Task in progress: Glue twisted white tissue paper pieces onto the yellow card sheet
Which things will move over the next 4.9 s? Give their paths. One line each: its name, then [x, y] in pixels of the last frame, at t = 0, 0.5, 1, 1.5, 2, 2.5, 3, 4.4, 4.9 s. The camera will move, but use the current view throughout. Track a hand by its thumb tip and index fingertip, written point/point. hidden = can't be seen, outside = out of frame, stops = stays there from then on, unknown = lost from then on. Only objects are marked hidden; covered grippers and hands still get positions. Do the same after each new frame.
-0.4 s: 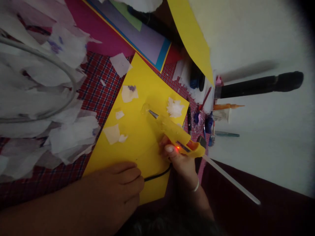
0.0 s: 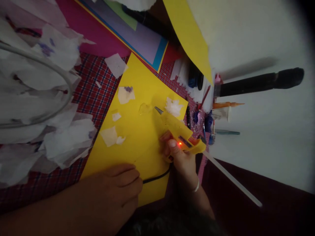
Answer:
yellow hot glue gun: [180, 132] [164, 152] [180, 138] [197, 177] [194, 148] [176, 127] [175, 131] [194, 227] outside
left hand: [137, 202]/[136, 201] [133, 199]/[134, 197] [133, 193]/[134, 199] [174, 190]/[171, 183] unknown
right hand: [166, 140]/[163, 142] [154, 160]/[161, 159] [174, 150]/[165, 147] [211, 180]/[172, 171] [178, 151]/[178, 149] [161, 130]/[164, 132] [168, 140]/[166, 139] [227, 228]/[178, 229] outside

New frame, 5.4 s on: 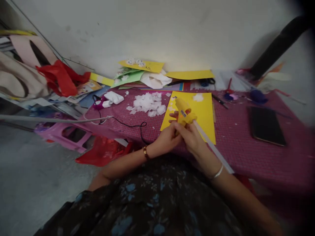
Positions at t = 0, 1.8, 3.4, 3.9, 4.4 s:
yellow hot glue gun: [184, 111] [99, 113] hidden hidden hidden
right hand: [173, 122]/[171, 116] [168, 135]/[165, 135] [180, 119]/[179, 124] [178, 119]/[178, 122] [220, 112]/[217, 110]

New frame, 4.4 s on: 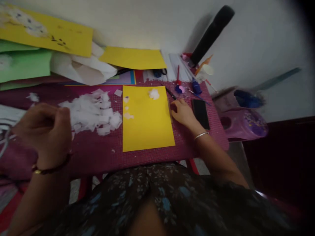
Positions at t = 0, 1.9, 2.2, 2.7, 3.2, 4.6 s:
flat wooden stick: [170, 113] [170, 113] [170, 113] [171, 104] [174, 103] [150, 80]
right hand: [173, 110]/[170, 106] [172, 118]/[169, 109] [177, 114]/[172, 107] [173, 108]/[173, 104] [177, 112]/[174, 106] [145, 84]/[143, 88]

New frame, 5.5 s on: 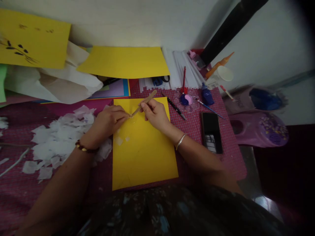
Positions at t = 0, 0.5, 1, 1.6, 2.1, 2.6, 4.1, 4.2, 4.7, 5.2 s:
flat wooden stick: [145, 104] [145, 103] [152, 108] [161, 103] [169, 100] [154, 105] [153, 108] [152, 109] [156, 106] [154, 107]
white tissue piece with purple mark: hidden hidden hidden [126, 119] [136, 120] [131, 117] stops
tiny white tissue scrap: [118, 130] [118, 130] [118, 130] [118, 130] [118, 130] [118, 130] [118, 130] [118, 130] [118, 130] [98, 117]
left hand: [128, 117]/[130, 120] [123, 113]/[126, 111] unknown
right hand: [139, 103]/[140, 107] [139, 102]/[142, 108] [145, 105]/[149, 109] [150, 97]/[151, 103] [154, 94]/[154, 100] [142, 106]/[142, 107] [143, 107]/[143, 110] [142, 108]/[142, 110] [147, 104]/[145, 107] [146, 105]/[147, 108]

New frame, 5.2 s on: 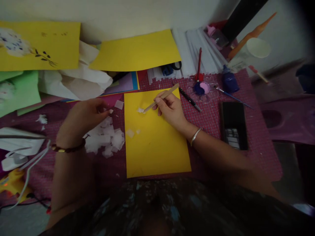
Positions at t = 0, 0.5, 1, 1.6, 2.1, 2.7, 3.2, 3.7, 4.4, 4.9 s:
flat wooden stick: [161, 98] [161, 99] [162, 99] [159, 99] [160, 101] [157, 105] [153, 110] [163, 107] [163, 98] [163, 98]
square white tissue piece: [119, 104] [119, 104] [118, 101] [134, 118] [137, 115] [140, 112] stops
thin white tissue piece: hidden hidden hidden hidden hidden hidden hidden hidden [102, 106] [108, 103]
left hand: [112, 111]/[108, 113] [116, 110]/[121, 107] [116, 103]/[117, 103] [133, 117]/[134, 119] [135, 115]/[135, 118] [135, 113]/[137, 116] [134, 111]/[133, 111] [118, 105]/[118, 106] [103, 103]/[98, 106] [105, 99]/[102, 103]
right hand: [154, 97]/[155, 101] [156, 96]/[157, 100] [155, 98]/[156, 101] [152, 99]/[152, 101] [156, 99]/[155, 102] [151, 106]/[149, 109] [145, 112]/[142, 114] [152, 107]/[150, 110] [158, 94]/[160, 99] [157, 94]/[160, 99]

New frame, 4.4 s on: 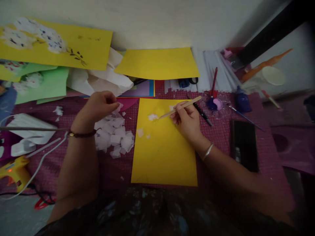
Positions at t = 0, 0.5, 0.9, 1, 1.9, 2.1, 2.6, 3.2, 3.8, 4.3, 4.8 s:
flat wooden stick: [180, 108] [180, 109] [177, 110] [178, 108] [175, 114] [174, 114] [189, 106] [180, 114] [174, 117] [177, 115] [179, 114]
thin white tissue piece: [119, 107] [126, 105] [138, 111] [138, 111] [159, 118] [158, 119] [145, 117] [159, 119] [161, 121] [161, 116] [156, 117]
left hand: [119, 104]/[115, 106] [124, 101]/[120, 104] [139, 114]/[136, 106] [140, 115]/[138, 105] [159, 123]/[156, 123] [158, 119]/[153, 122] [147, 116]/[141, 121] [160, 119]/[154, 125] [163, 126]/[161, 128] [160, 117]/[154, 117] [146, 114]/[146, 113]
right hand: [176, 104]/[176, 109] [176, 104]/[176, 108] [174, 105]/[171, 108] [173, 106]/[169, 109] [161, 116]/[168, 116] [162, 116]/[168, 115] [187, 100]/[175, 104] [169, 111]/[167, 111] [163, 119]/[166, 117] [168, 115]/[170, 114] [173, 109]/[165, 119]

